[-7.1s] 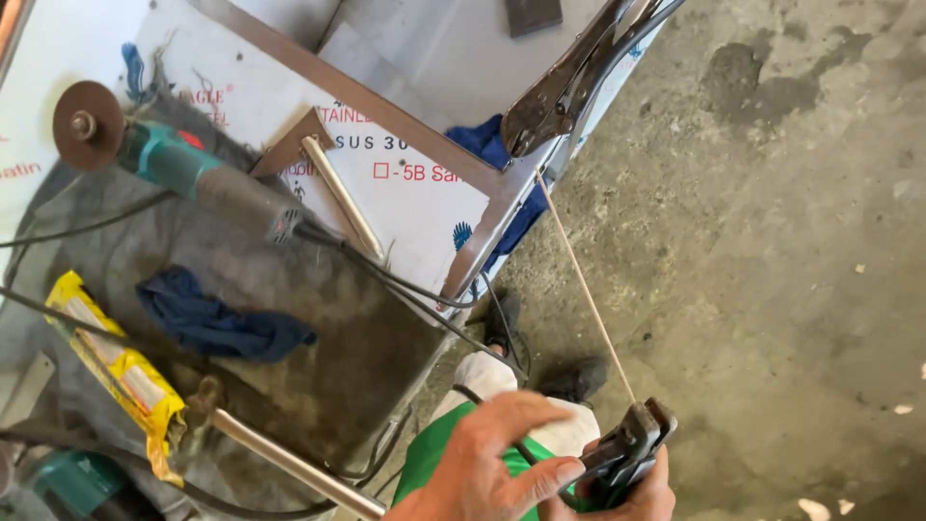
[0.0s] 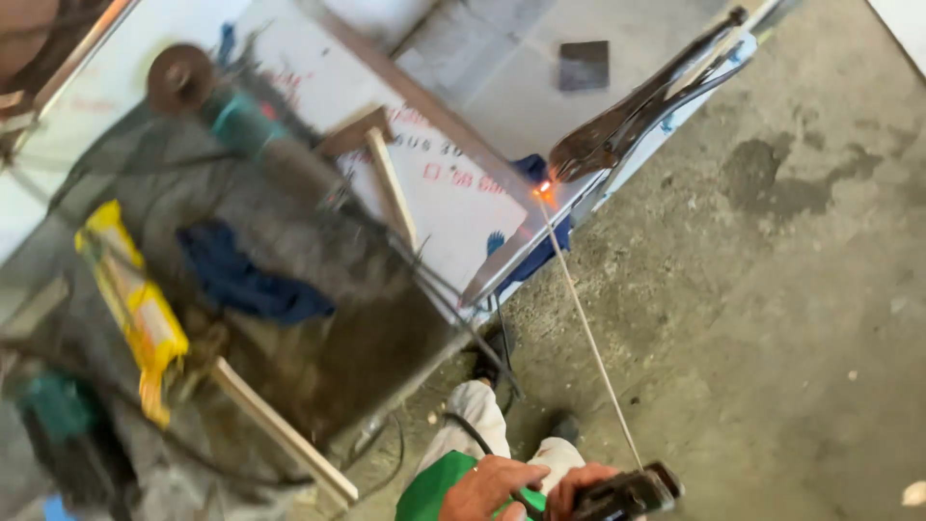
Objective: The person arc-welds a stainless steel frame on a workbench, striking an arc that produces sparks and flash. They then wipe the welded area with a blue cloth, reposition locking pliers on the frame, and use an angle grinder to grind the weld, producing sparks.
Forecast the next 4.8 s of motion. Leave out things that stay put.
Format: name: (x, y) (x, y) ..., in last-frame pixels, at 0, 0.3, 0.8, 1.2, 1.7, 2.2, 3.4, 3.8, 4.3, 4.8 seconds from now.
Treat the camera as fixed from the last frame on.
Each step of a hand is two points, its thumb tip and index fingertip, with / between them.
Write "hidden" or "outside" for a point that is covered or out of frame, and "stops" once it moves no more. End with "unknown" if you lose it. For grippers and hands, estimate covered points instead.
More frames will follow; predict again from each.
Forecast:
black electrode holder with welding rod: (625, 495) outside outside outside outside stops
dark blue wiping cloth: (249, 278) (249, 278) (249, 278) (249, 278) (249, 278) (249, 278) (550, 189) (543, 193) stops
left hand: (522, 501)/(538, 473) outside outside outside outside (265, 293)/(218, 276) (578, 202)/(554, 166) (580, 204)/(554, 169) (582, 204)/(555, 171) (581, 201)/(557, 181)

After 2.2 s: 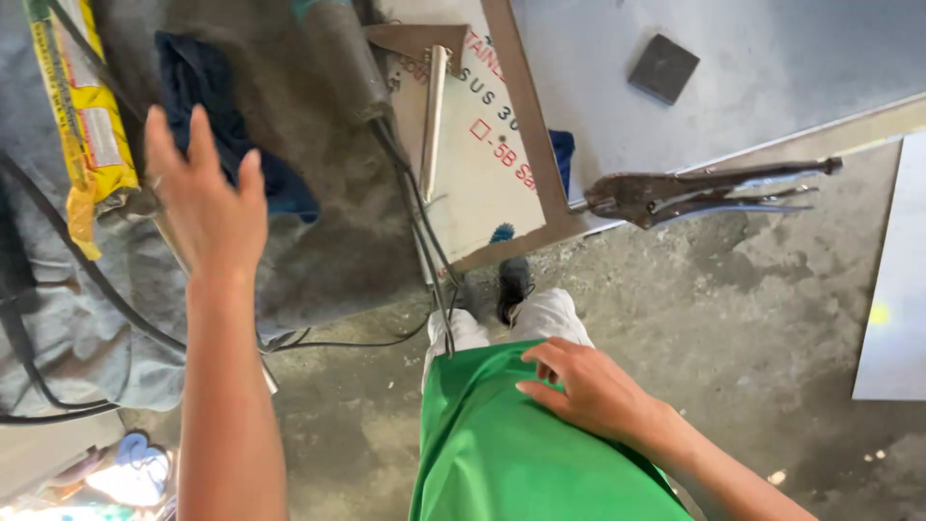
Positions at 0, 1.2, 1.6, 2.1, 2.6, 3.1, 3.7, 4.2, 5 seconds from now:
dark blue wiping cloth: (224, 123) (575, 211) (567, 212) (563, 210) (563, 214) (541, 197) (533, 192) (593, 211) (564, 212)
locking pliers: (694, 194) (694, 194) (686, 193) (690, 191) (680, 190) (735, 35) (293, 266) stops
left hand: (246, 171)/(201, 133) (588, 237)/(587, 194) (588, 238)/(586, 195) (590, 239)/(586, 198) (591, 238)/(583, 211) (585, 217)/(583, 211) (593, 228)/(582, 221) (579, 189)/(564, 175) (654, 434)/(647, 435)
right hand: (526, 391)/(531, 363) (885, 227)/(914, 190) (754, 238)/(775, 214) (748, 220)/(761, 216) (741, 201)/(755, 210) (804, 135)/(839, 151) (353, 275)/(358, 261) (599, 124)/(582, 107) (567, 228)/(586, 200)

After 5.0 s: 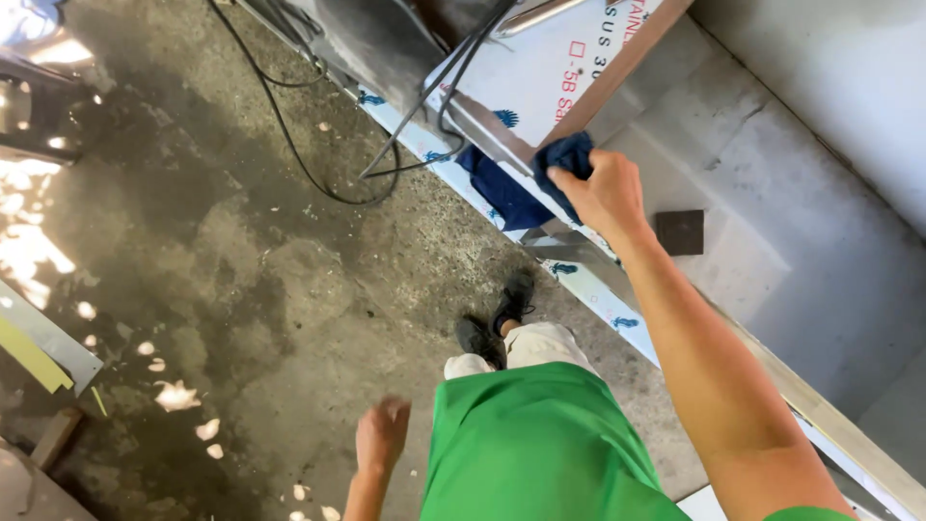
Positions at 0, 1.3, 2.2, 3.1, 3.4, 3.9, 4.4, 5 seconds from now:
dark blue wiping cloth: (564, 162) hidden hidden (597, 149) stops
teal and grey angle grinder with dark disc: outside outside outside (774, 96) (849, 34) (904, 1) outside (757, 85)
left hand: (407, 404)/(401, 403) outside (753, 104)/(689, 67) (845, 186)/(734, 174) (639, 248)/(593, 256) (611, 297)/(588, 290) (833, 220)/(806, 220) (896, 144)/(810, 148)
right hand: (551, 176)/(580, 182) (663, 148)/(659, 134) outside/(690, 11) (799, 70)/(739, 90) (861, 31)/(804, 51) outside outside (751, 110)/(735, 87)

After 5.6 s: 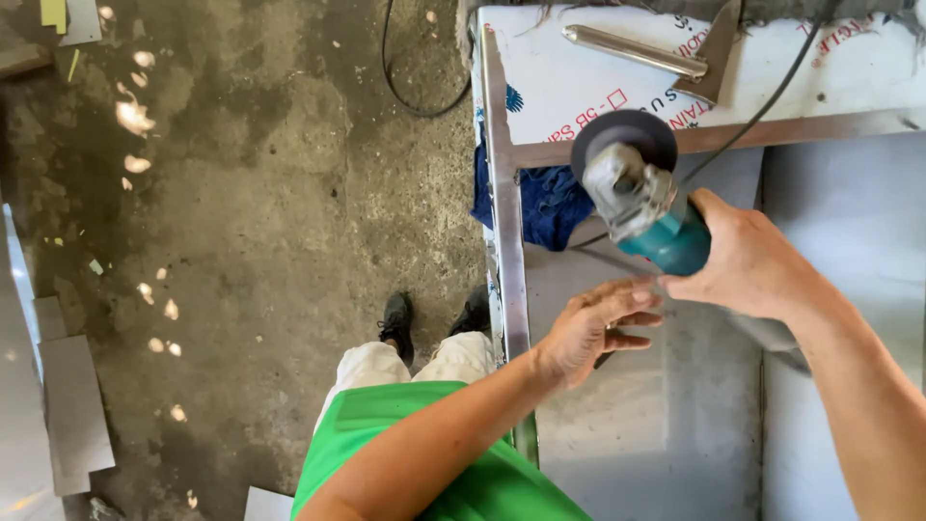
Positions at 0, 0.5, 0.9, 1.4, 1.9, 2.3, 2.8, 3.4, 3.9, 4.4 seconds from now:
teal and grey angle grinder with dark disc: (673, 239) (656, 230) (644, 230) (643, 229) (642, 226) (644, 233) (653, 237) (650, 231) (652, 224) (648, 216)
left hand: (650, 305)/(659, 287) (622, 237)/(644, 248) (613, 239)/(637, 247) (613, 240)/(637, 247) (613, 239)/(635, 246) (616, 243)/(639, 247) (624, 248)/(646, 254) (622, 244)/(646, 253) (624, 240)/(648, 242) (625, 234)/(647, 234)
right hand: (657, 282)/(677, 214) (673, 263)/(662, 215) (665, 255)/(648, 219) (664, 252)/(646, 216) (664, 252)/(647, 216) (665, 261)/(650, 220) (667, 265)/(660, 224) (671, 263)/(658, 222) (671, 242)/(652, 209) (670, 235)/(653, 203)

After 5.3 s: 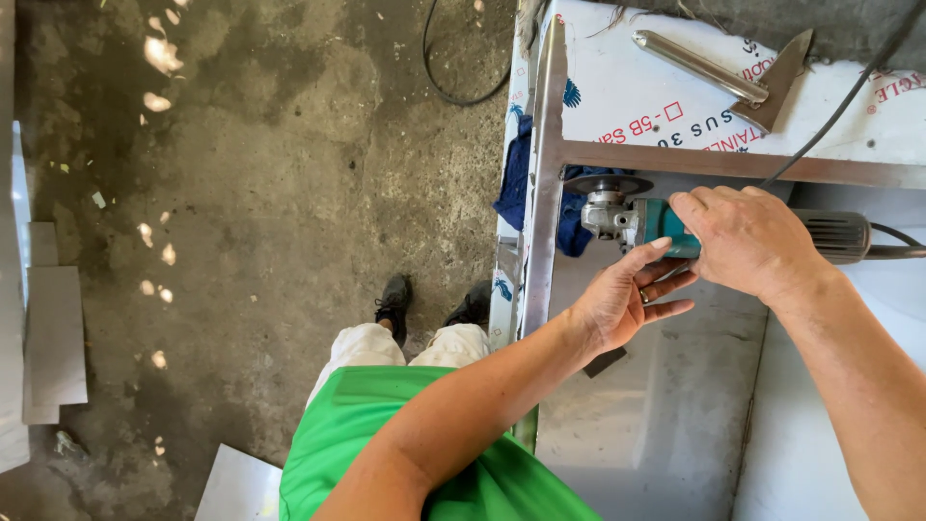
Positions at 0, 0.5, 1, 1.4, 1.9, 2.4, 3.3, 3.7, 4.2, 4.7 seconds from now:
teal and grey angle grinder with dark disc: (687, 229) (685, 229) (687, 231) (691, 233) (694, 235) (690, 234) (688, 233) (685, 229) (741, 252) (772, 274)
left hand: (661, 241)/(680, 248) (661, 242)/(679, 248) (662, 244)/(681, 249) (666, 246)/(685, 251) (670, 248)/(687, 255) (666, 246)/(683, 253) (665, 246)/(681, 253) (661, 242)/(677, 249) (573, 401)/(582, 372) (560, 366)/(567, 339)
right hand: (701, 257)/(693, 218) (701, 254)/(690, 217) (704, 255)/(692, 218) (706, 256)/(695, 221) (711, 260)/(697, 220) (706, 261)/(693, 221) (703, 256)/(688, 217) (699, 258)/(686, 216) (747, 292)/(756, 235) (765, 313)/(789, 265)

